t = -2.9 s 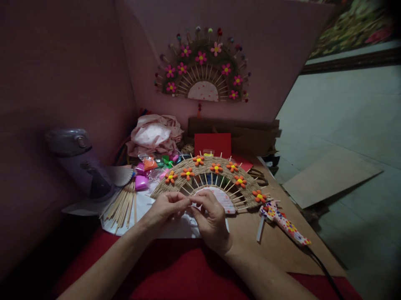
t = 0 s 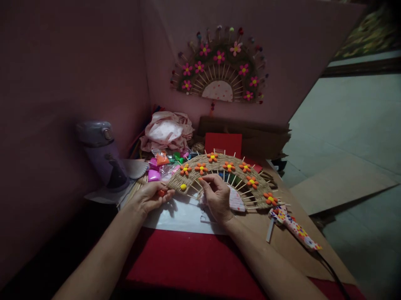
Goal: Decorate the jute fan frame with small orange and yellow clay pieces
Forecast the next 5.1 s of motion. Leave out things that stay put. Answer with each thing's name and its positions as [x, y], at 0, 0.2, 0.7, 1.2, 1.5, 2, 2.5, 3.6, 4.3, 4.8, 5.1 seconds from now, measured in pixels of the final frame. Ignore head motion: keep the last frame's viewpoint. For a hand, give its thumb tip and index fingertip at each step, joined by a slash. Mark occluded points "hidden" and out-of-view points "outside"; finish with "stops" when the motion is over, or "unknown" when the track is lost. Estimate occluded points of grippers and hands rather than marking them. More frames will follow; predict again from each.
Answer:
small orange clay petal: [199, 179] [194, 183] [187, 189] stops
orange clay lump: [162, 193] [168, 199] [169, 199] [171, 199] [172, 199] [171, 198] hidden hidden hidden [170, 198] [170, 198]
left hand: [168, 191]/[169, 181] [175, 195]/[176, 188] [181, 195]/[182, 188] stops
right hand: [203, 180]/[201, 181] [198, 183]/[197, 186] [190, 190]/[191, 192] [189, 190]/[191, 193] [188, 190]/[190, 194] [191, 193]/[189, 191] [192, 191]/[192, 194] [188, 190]/[193, 193] [197, 194]/[185, 189] [200, 195]/[188, 187] [195, 198]/[185, 189]

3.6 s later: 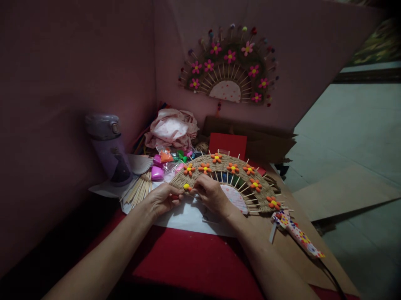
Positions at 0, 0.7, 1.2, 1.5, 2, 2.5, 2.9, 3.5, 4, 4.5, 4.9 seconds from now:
orange clay lump: hidden hidden [173, 196] [173, 196] [173, 196] [174, 197] hidden hidden hidden [191, 183] [195, 190]
left hand: [184, 194]/[186, 189] [184, 194]/[186, 188] [183, 193]/[184, 188] [183, 193]/[184, 187] [183, 193]/[184, 187] [183, 194]/[185, 187] [183, 193]/[184, 186] [184, 192]/[186, 188] [175, 173]/[171, 170] [194, 181]/[194, 187] [198, 184]/[196, 187]
right hand: [192, 188]/[196, 192] [201, 193]/[188, 188] [203, 194]/[192, 186] [199, 197]/[189, 188] [198, 194]/[193, 195] [198, 192]/[193, 192] [198, 194]/[189, 186] [202, 192]/[192, 182] [206, 190]/[200, 178] [198, 195]/[196, 183] [195, 193]/[193, 188]

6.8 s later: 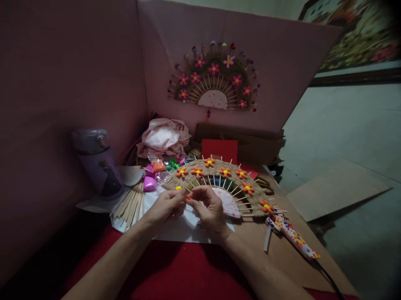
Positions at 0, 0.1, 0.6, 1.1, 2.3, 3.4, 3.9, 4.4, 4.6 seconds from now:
right hand: [189, 200]/[193, 192] [189, 200]/[191, 192] [189, 201]/[185, 197] [190, 199]/[188, 196] stops

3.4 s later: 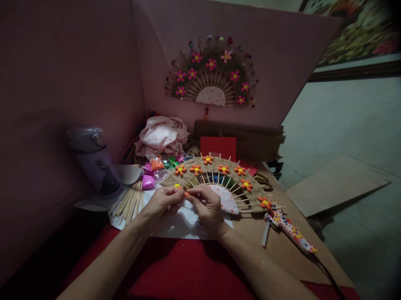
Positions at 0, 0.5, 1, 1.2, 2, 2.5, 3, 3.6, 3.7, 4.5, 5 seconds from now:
small orange clay petal: [187, 194] [188, 195] [187, 195] [186, 194] [186, 193] [187, 194] [187, 194] [187, 195] [187, 194] [186, 194] [185, 184]
left hand: [186, 191]/[180, 202] [187, 191]/[181, 201] [187, 191]/[182, 201] [185, 189]/[182, 200] [185, 188]/[180, 200] [185, 190]/[182, 200] [186, 191]/[182, 200] [186, 193]/[183, 199] [186, 192]/[184, 198] [185, 190]/[182, 198] [159, 175]/[158, 175]
right hand: [188, 196]/[187, 195] [188, 196]/[187, 197] [188, 196]/[187, 193] [189, 194]/[187, 195] [190, 196]/[186, 195] [188, 196]/[186, 196] [188, 197]/[186, 195] [189, 192]/[190, 193] [191, 191]/[190, 193] [186, 196]/[187, 194] [188, 185]/[186, 185]

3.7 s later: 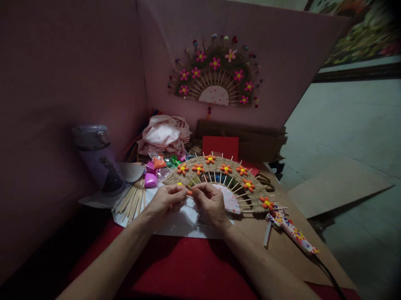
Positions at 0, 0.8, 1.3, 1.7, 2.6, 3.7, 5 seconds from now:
small orange clay petal: [190, 193] [189, 192] [187, 183] [184, 180] [182, 183] stops
left hand: [189, 191]/[187, 196] [188, 189]/[185, 197] [162, 173]/[161, 174] unknown
right hand: [193, 189]/[193, 192] [189, 194]/[190, 193] [190, 184]/[188, 184] [188, 182]/[184, 183] [185, 184]/[182, 185] [187, 188]/[184, 185] [187, 183]/[183, 183]

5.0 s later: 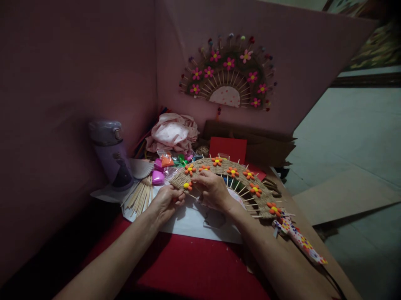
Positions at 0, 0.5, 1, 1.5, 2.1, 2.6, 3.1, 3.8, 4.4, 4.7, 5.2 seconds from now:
small orange clay petal: hidden hidden hidden hidden hidden hidden [199, 197] [190, 219] [196, 202] stops
left hand: [186, 196]/[181, 189] [186, 196]/[180, 189] [187, 195]/[181, 189] [182, 192]/[176, 195] [200, 198]/[201, 187] [200, 194]/[197, 195] [200, 197]/[196, 196] [188, 219]/[185, 215] [197, 204]/[192, 199] [197, 202]/[194, 196] [195, 191]/[193, 187]
right hand: [195, 183]/[191, 182] [193, 184]/[189, 183] [196, 186]/[190, 183] [207, 195]/[199, 187] [197, 200]/[196, 189] [201, 199]/[199, 197] [200, 199]/[197, 198] [187, 223]/[188, 221] [195, 205]/[195, 204] [197, 203]/[194, 204] [199, 200]/[200, 201]

